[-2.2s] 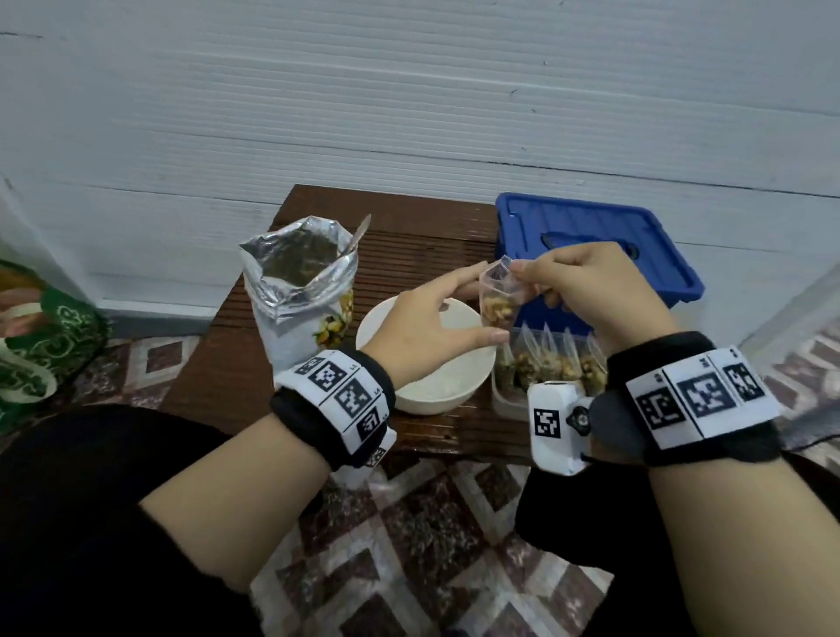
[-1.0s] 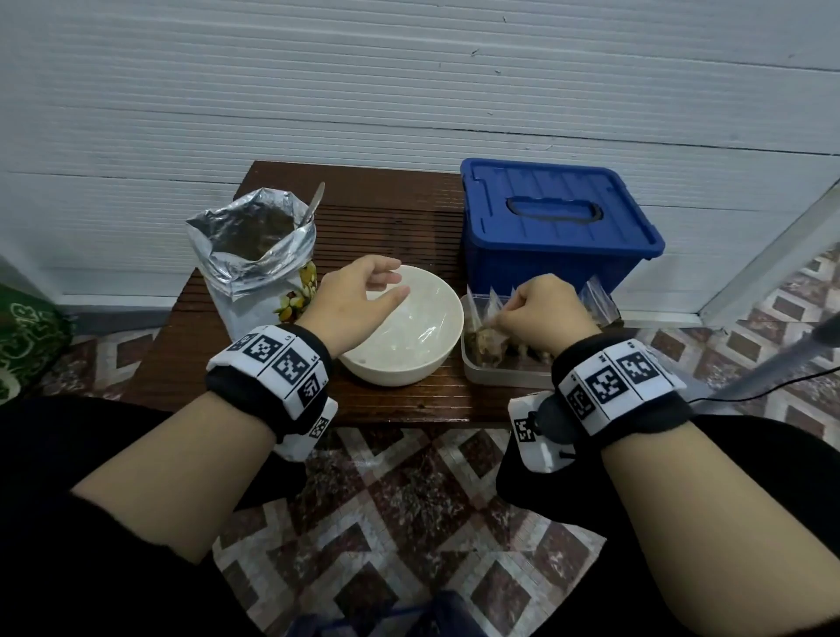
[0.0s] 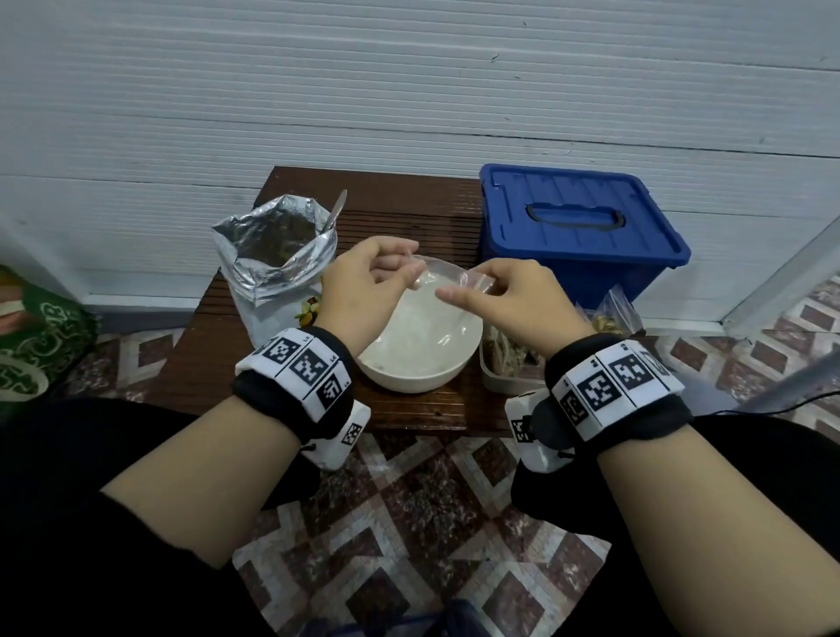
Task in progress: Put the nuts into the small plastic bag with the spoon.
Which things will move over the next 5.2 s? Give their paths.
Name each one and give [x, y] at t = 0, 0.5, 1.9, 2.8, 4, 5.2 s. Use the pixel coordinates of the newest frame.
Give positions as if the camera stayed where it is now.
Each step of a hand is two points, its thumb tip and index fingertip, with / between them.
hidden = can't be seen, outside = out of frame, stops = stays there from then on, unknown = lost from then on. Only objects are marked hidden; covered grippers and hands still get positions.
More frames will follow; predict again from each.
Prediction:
small clear plastic bag: [440, 286] [436, 281] [225, 162] [238, 214] [220, 219] [212, 190]
metal spoon: [335, 213] [335, 213] [335, 213] [290, 228] [351, 181] [332, 141]
left hand: [420, 266]/[415, 247] [452, 290]/[423, 226] [276, 167]/[240, 150] [284, 241]/[250, 206] [261, 243]/[233, 205] [250, 205]/[231, 194]
right hand: [438, 289]/[456, 290] [454, 294]/[476, 260] [352, 179]/[360, 199] [295, 229]/[294, 241] [416, 134]/[384, 139] [379, 74]/[362, 76]

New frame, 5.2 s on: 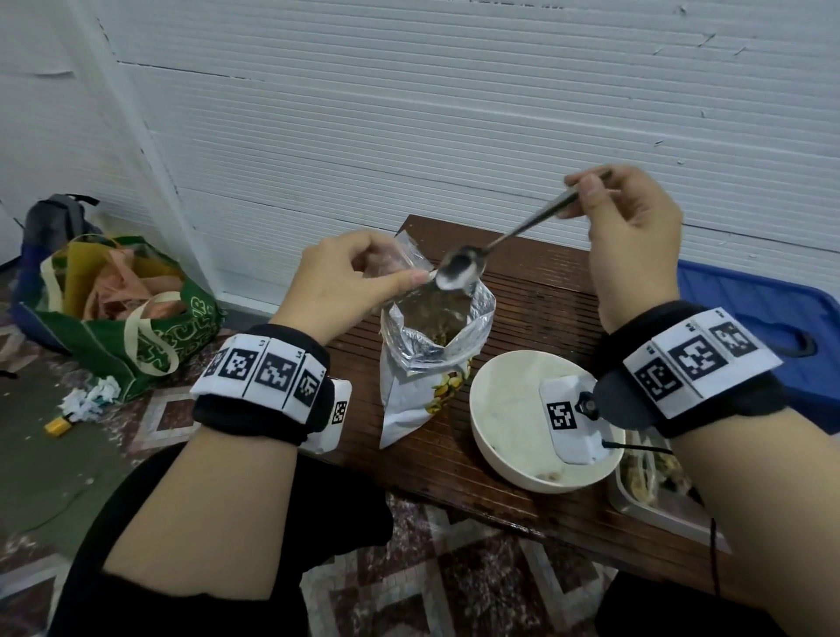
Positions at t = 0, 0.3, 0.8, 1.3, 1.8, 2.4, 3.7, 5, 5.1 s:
small clear plastic bag: [398, 263] [408, 275] [407, 275] [393, 275] [417, 289] [427, 277] [408, 269] [424, 284] [431, 284]
metal spoon: [514, 232] [453, 296] [472, 301] [501, 281] [511, 251] [497, 230] [480, 303] [518, 248] [514, 248]
left hand: [429, 282]/[410, 266] [438, 298]/[419, 274] [439, 297]/[415, 276] [424, 295]/[404, 266] [446, 317]/[429, 281] [479, 296]/[443, 278] [441, 281]/[420, 275] [463, 309]/[437, 280] [472, 312]/[444, 284]
right hand: [587, 182]/[570, 182] [465, 283]/[449, 284] [498, 272]/[481, 289] [570, 232]/[545, 242] [594, 200]/[564, 207] [559, 184]/[537, 192] [502, 275]/[487, 287] [600, 210]/[565, 220] [587, 207]/[555, 219]

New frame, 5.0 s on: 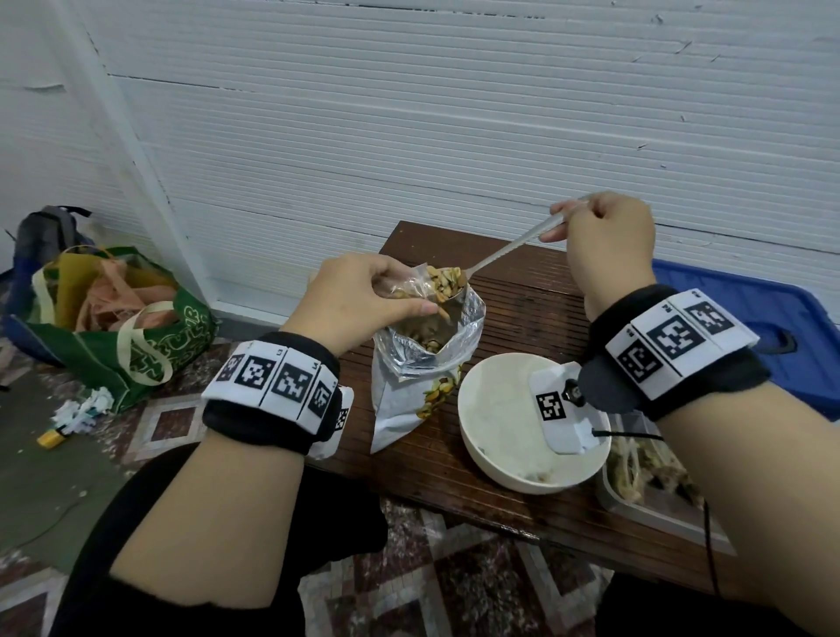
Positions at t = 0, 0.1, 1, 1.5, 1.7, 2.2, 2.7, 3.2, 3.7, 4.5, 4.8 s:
small clear plastic bag: [408, 289] [414, 289] [402, 269] [402, 260] [411, 258] [577, 306] [595, 386] [597, 409] [671, 455] [672, 473] hidden
metal spoon: [500, 252] [496, 252] [495, 211] [472, 305] [462, 317] [473, 309] [483, 300] stops
left hand: [446, 313]/[421, 285] [454, 316]/[427, 289] [434, 285]/[408, 273] [430, 270]/[417, 262] [442, 259]/[433, 246] [598, 329]/[594, 293] [605, 415]/[603, 358] [606, 443]/[603, 398] [629, 450]/[611, 390] [550, 439]/[541, 394] [503, 408]/[519, 373]
right hand: [579, 213]/[545, 224] [566, 211]/[535, 224] [584, 163]/[559, 165] [496, 270]/[486, 287] [484, 276]/[485, 291] [633, 269]/[613, 311] [605, 366]/[608, 382] [610, 363]/[613, 388] [684, 418]/[702, 444] [682, 439]/[693, 460] [638, 453]/[682, 478]

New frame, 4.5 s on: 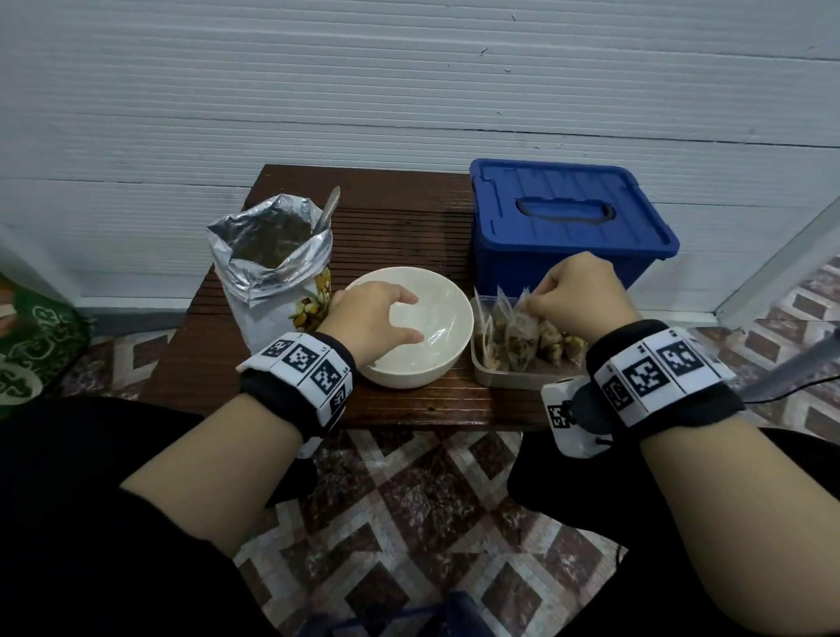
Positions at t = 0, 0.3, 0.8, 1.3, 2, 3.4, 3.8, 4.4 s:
small clear plastic bag: hidden [501, 326] [426, 273] [430, 264] [423, 279] [220, 209] [233, 215] [198, 191]
metal spoon: [327, 211] [327, 211] [327, 211] [327, 211] [327, 211] [296, 236] [278, 231] [325, 212]
left hand: [424, 335]/[414, 298] [381, 318]/[392, 284] [421, 268]/[403, 223] [455, 284]/[418, 227] [458, 311]/[437, 248] [264, 231]/[228, 198] [267, 239]/[237, 202] [246, 216]/[207, 172]
right hand: [525, 303]/[534, 318] [495, 325]/[529, 335] [441, 269]/[450, 279] [448, 264]/[456, 246] [449, 269]/[443, 270] [302, 202]/[305, 213] [279, 226]/[277, 237] [370, 161]/[351, 178]

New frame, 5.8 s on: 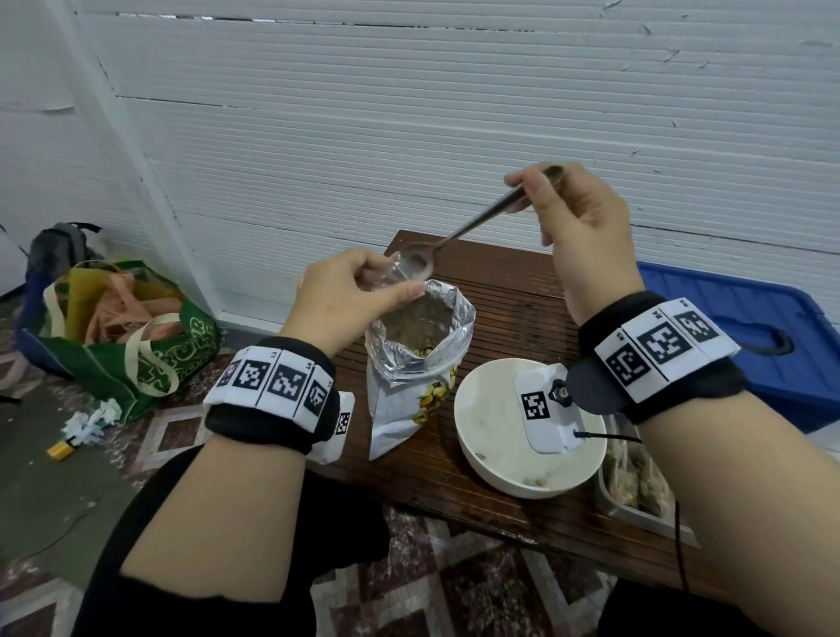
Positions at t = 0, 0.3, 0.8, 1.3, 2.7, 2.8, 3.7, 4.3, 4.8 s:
small clear plastic bag: [386, 276] [388, 280] [384, 281] [374, 278] [400, 270] [381, 272] [380, 281] [378, 289] [410, 294]
metal spoon: [474, 223] [481, 263] [441, 326] [474, 300] [480, 220] [493, 216] [457, 309] [491, 278] [482, 250]
left hand: [435, 290]/[402, 282] [420, 299]/[395, 283] [420, 296]/[396, 281] [411, 299]/[388, 279] [433, 280]/[406, 278] [416, 275]/[396, 274] [415, 291]/[398, 287] [409, 304]/[390, 293] [463, 317]/[424, 292]
right hand: [532, 178]/[513, 182] [519, 211]/[503, 222] [447, 297]/[440, 306] [533, 255]/[511, 276] [542, 176]/[520, 184] [572, 170]/[547, 176] [469, 285]/[456, 300] [562, 243]/[534, 250] [541, 198]/[511, 213]

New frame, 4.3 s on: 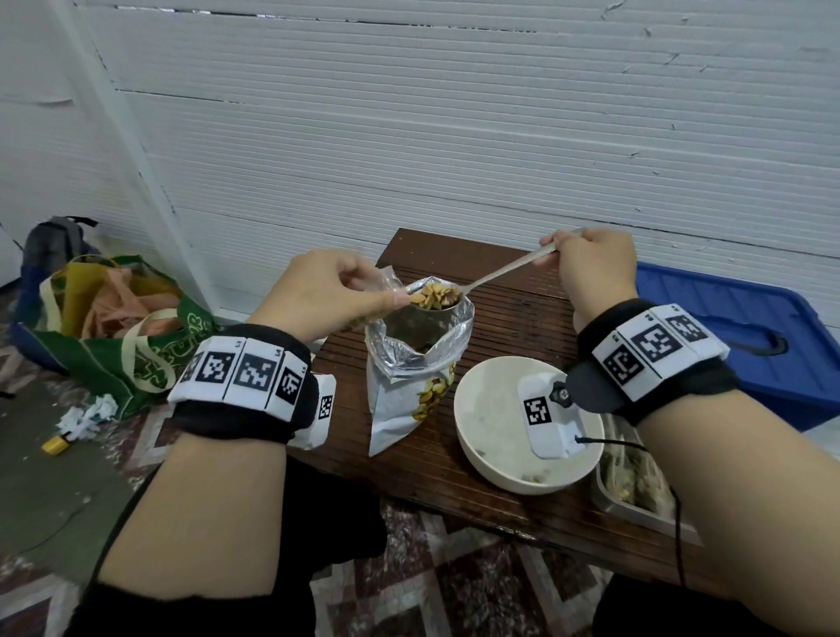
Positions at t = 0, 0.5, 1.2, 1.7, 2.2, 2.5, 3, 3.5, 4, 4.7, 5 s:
small clear plastic bag: [381, 285] [413, 290] [385, 263] [438, 272] [586, 339] [610, 402] [627, 413] [696, 472] [696, 490] hidden hidden
small clear plastic bag: hidden hidden hidden hidden hidden hidden hidden hidden hidden [623, 447] [583, 381]
metal spoon: [492, 276] [484, 248] [484, 273] [471, 297] stops
left hand: [412, 300]/[392, 289] [466, 313]/[427, 289] [418, 255]/[391, 234] [461, 256]/[458, 233] [601, 358]/[597, 311] [612, 462]/[601, 363] [626, 463]/[617, 395] [572, 416]/[561, 381] [547, 446]/[533, 396] [556, 406]/[557, 400] [569, 365]/[578, 370]
right hand: [562, 242]/[536, 249] [543, 197]/[513, 211] [536, 220]/[516, 236] [511, 246]/[500, 271] [612, 321]/[608, 354] [628, 363]/[624, 392] [642, 401]/[654, 427] [716, 452]/[727, 478] [687, 476]/[703, 490] [624, 404]/[627, 406] [609, 382]/[603, 385]

